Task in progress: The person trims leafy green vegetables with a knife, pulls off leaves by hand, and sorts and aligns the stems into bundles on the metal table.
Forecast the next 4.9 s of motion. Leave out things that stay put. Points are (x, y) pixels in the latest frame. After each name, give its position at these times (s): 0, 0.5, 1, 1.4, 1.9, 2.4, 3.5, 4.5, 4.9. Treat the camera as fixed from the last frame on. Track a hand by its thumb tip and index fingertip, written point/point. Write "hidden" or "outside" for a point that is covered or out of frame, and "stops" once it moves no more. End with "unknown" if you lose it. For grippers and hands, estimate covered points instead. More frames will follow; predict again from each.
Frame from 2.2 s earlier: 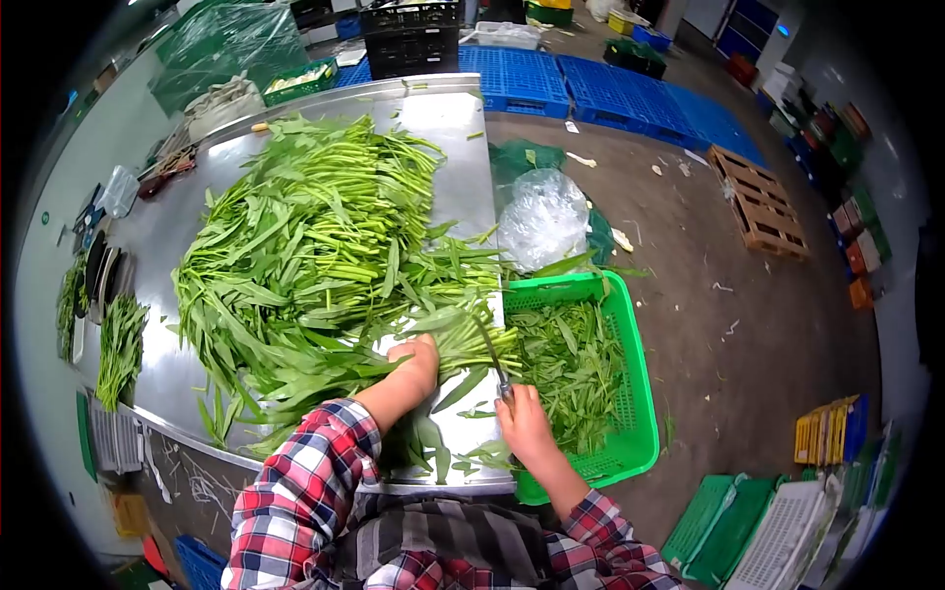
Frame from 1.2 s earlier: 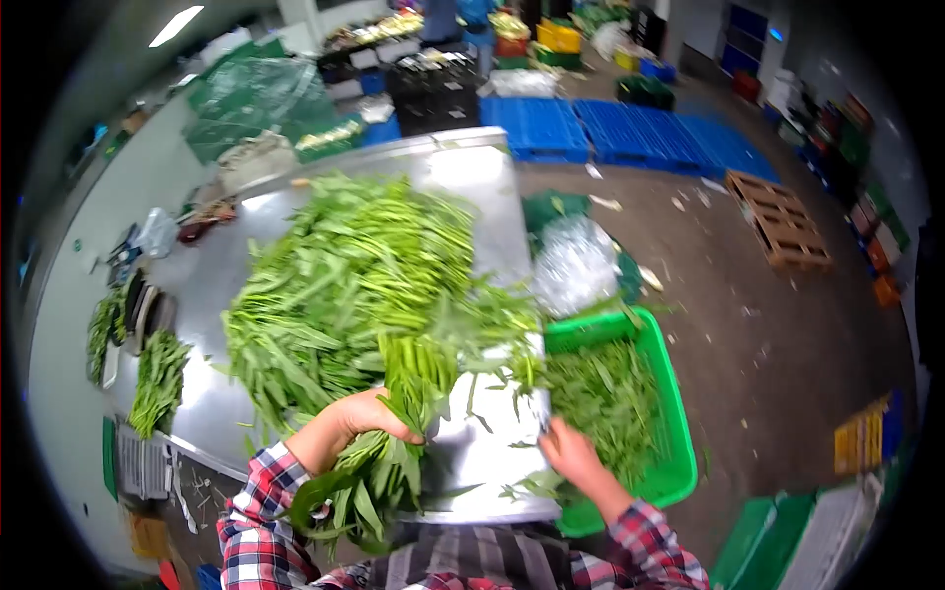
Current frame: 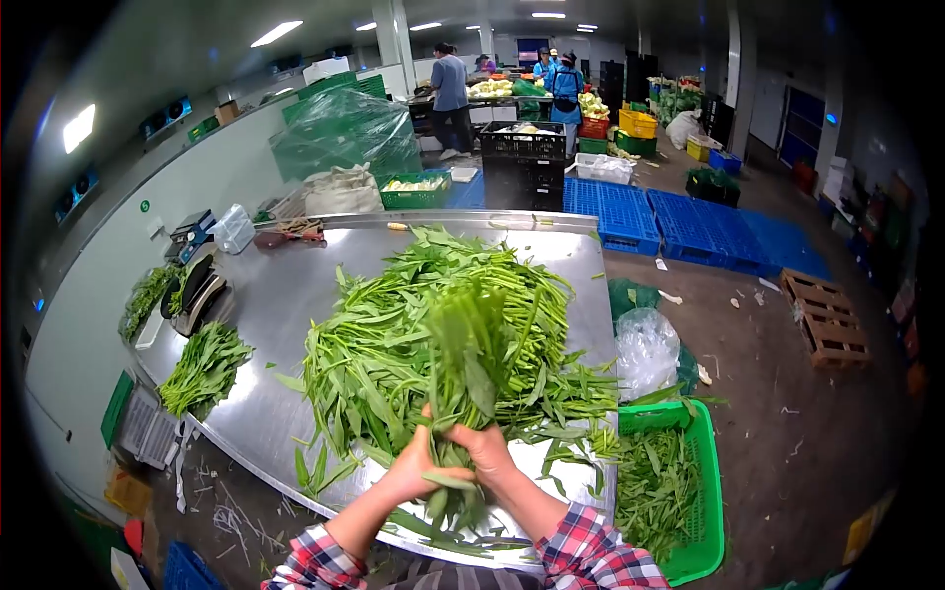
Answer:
bunch of water spinach: (461, 398) (432, 435) (374, 476) (364, 488) (332, 449) (322, 427) (345, 420) (366, 413) (378, 405)
left hand: (469, 478)/(427, 400) (397, 460)/(398, 406) (367, 474)/(409, 447) (343, 487)/(376, 459) (297, 440)/(343, 434) (267, 417)/(295, 402) (303, 446)/(308, 388) (319, 435)/(342, 375) (329, 434)/(354, 375)
right hand: (444, 426)/(443, 404) (522, 444)/(522, 429) (434, 461)/(419, 446) (471, 453)/(468, 435) (398, 447)/(416, 427) (533, 407)/(517, 411) (440, 388)/(435, 382) (454, 398)/(451, 398) (438, 405)/(439, 391)

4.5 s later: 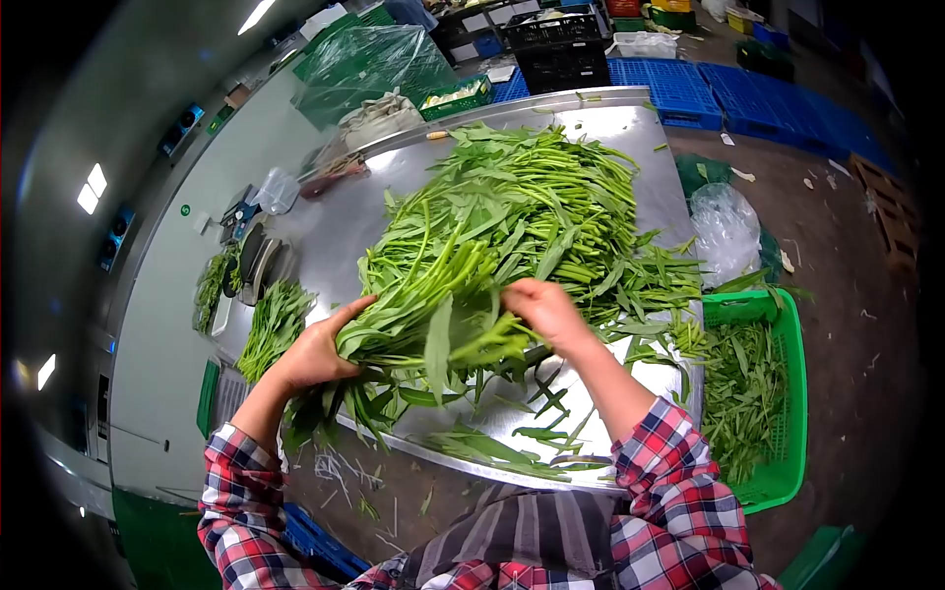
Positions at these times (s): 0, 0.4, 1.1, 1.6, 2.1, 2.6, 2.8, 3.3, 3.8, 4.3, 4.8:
bunch of water spinach: (406, 332) (416, 321) (388, 306) (405, 297) (381, 362) (422, 444) (446, 464) hidden hidden hidden hidden
left hand: (358, 367)/(372, 296) (366, 363)/(384, 292) (344, 351)/(359, 279) (364, 346)/(369, 292) (351, 415)/(371, 390) (394, 494)/(408, 455) (415, 520)/(425, 479) unknown
right hand: (506, 299)/(504, 299) (489, 310)/(492, 293) (507, 283)/(512, 291) (409, 402)/(401, 352) (582, 374)/(582, 346) (501, 407)/(500, 404) (498, 438)/(501, 388) (522, 377)/(516, 373) (518, 442)/(511, 406) (584, 333)/(592, 315) (583, 325)/(580, 323)

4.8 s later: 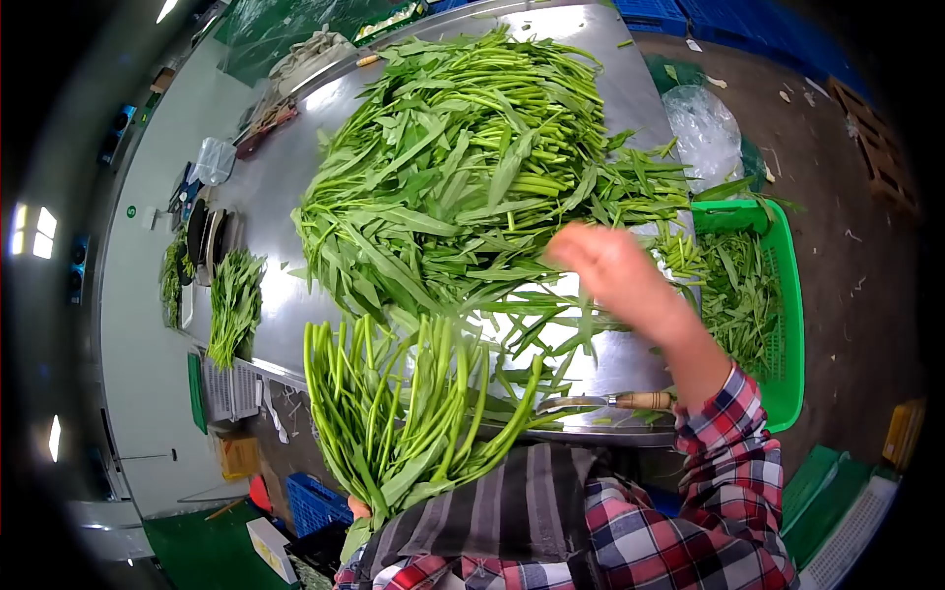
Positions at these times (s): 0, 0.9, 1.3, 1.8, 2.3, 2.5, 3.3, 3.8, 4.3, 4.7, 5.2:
bunch of water spinach: hidden hidden hidden hidden (391, 432) (399, 434) (428, 452) (422, 486) (430, 452) (407, 447) (421, 435)
right hand: (556, 259)/(551, 255) (513, 323)/(493, 307) (544, 339)/(531, 342) (578, 259)/(565, 268) (452, 396)/(438, 379) (472, 389)/(468, 393) (505, 301)/(493, 296) (483, 426)/(470, 420) (600, 216)/(589, 221) (476, 435)/(466, 397) (474, 352)/(470, 350)

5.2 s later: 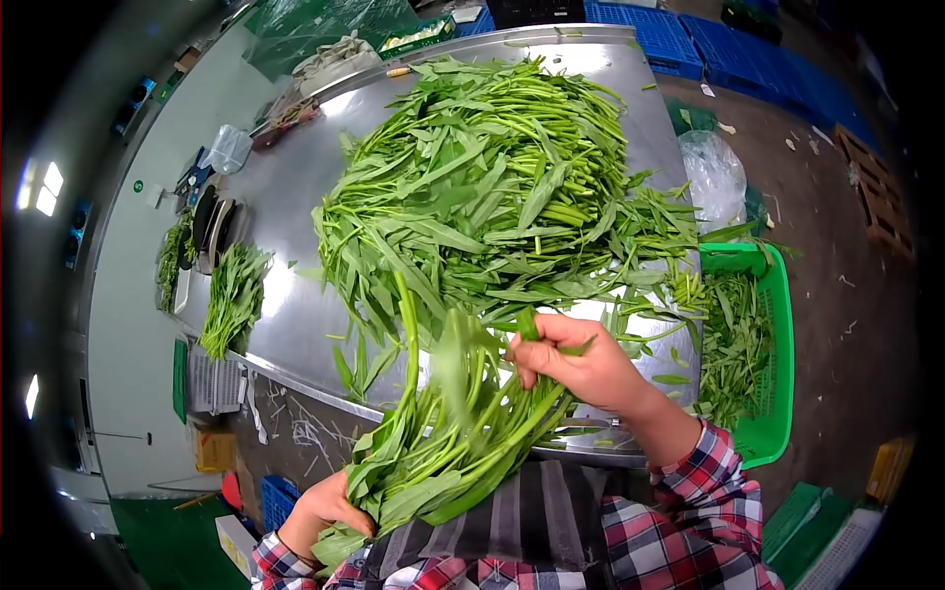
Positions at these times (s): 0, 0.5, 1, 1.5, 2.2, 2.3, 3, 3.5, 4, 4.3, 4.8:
bunch of water spinach: (440, 442) (427, 455) (438, 452) (432, 453) hidden hidden hidden hidden hidden (488, 470) (484, 475)
left hand: (372, 540)/(395, 462) (376, 540)/(380, 448) (379, 544)/(391, 471) (381, 545)/(381, 489) unknown
right hand: (519, 359)/(509, 359) (516, 456)/(497, 430) (532, 352)/(519, 352) (502, 418)/(479, 321) (568, 390)/(557, 381) (622, 344)/(601, 332) (589, 372)/(582, 363) (531, 451)/(548, 433) (534, 407)/(518, 366) (660, 307)/(645, 299) (578, 421)/(545, 399)

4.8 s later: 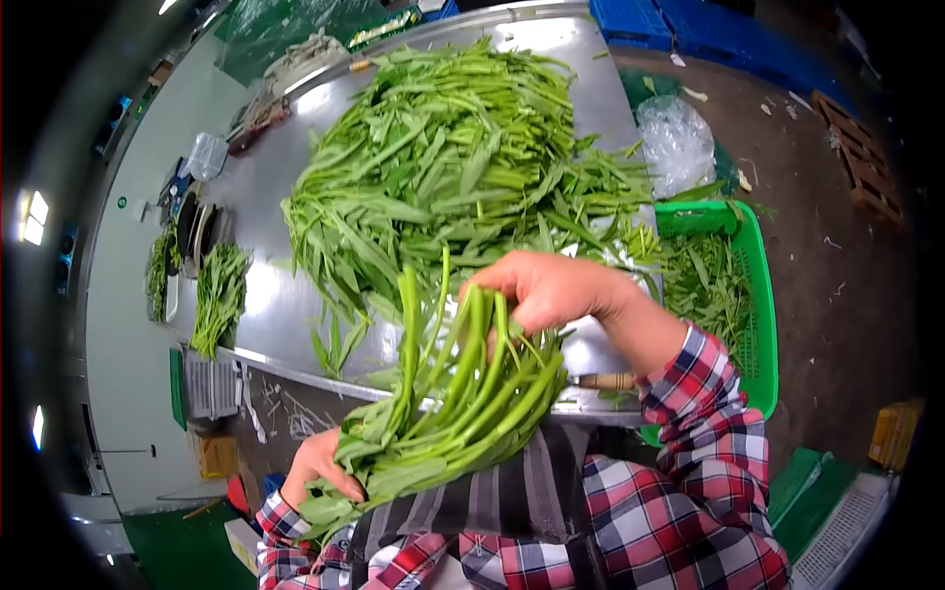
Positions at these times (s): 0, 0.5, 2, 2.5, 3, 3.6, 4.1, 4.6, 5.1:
bunch of water spinach: (431, 428) (434, 457) (378, 476) (309, 456) (274, 462) (251, 434) (246, 387) (245, 354) (280, 333)
left hand: (362, 502)/(385, 434) (367, 517)/(407, 440) (377, 512)/(390, 477) (306, 500)/(328, 475) (256, 500)/(278, 482) (226, 450)/(249, 434) unknown
right hand: (490, 355)/(458, 336) (453, 387)/(446, 359) (437, 403)/(443, 394) (330, 336)/(330, 319) (222, 367)/(222, 350) (272, 409)/(283, 416) unknown

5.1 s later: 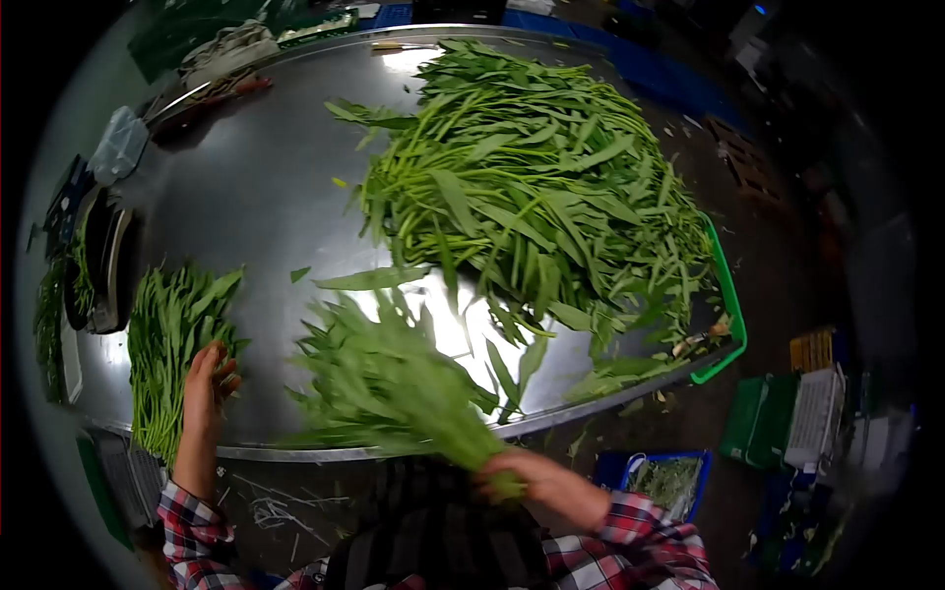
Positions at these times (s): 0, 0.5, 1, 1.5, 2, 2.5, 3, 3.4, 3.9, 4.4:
bunch of water spinach: (413, 391) (590, 355) (447, 407) (444, 410) (437, 417) (413, 416) (405, 407) (400, 403) (395, 398) (392, 405)
left hand: (217, 352)/(227, 346) (514, 485)/(532, 439) (466, 473)/(504, 443) (466, 475)/(490, 477) (455, 484)/(477, 459) (423, 491)/(430, 476) (403, 480)/(406, 464) (408, 488)/(417, 471) (406, 487)/(415, 466) (409, 486)/(416, 475)
right hand: (495, 471)/(483, 470) (584, 490)/(564, 468) (518, 504)/(474, 508) (527, 514)/(525, 523) (500, 493)/(483, 463) (451, 477)/(444, 459) (458, 475)/(447, 466) (452, 486)/(445, 467) (459, 482)/(448, 469) (436, 491)/(426, 479)

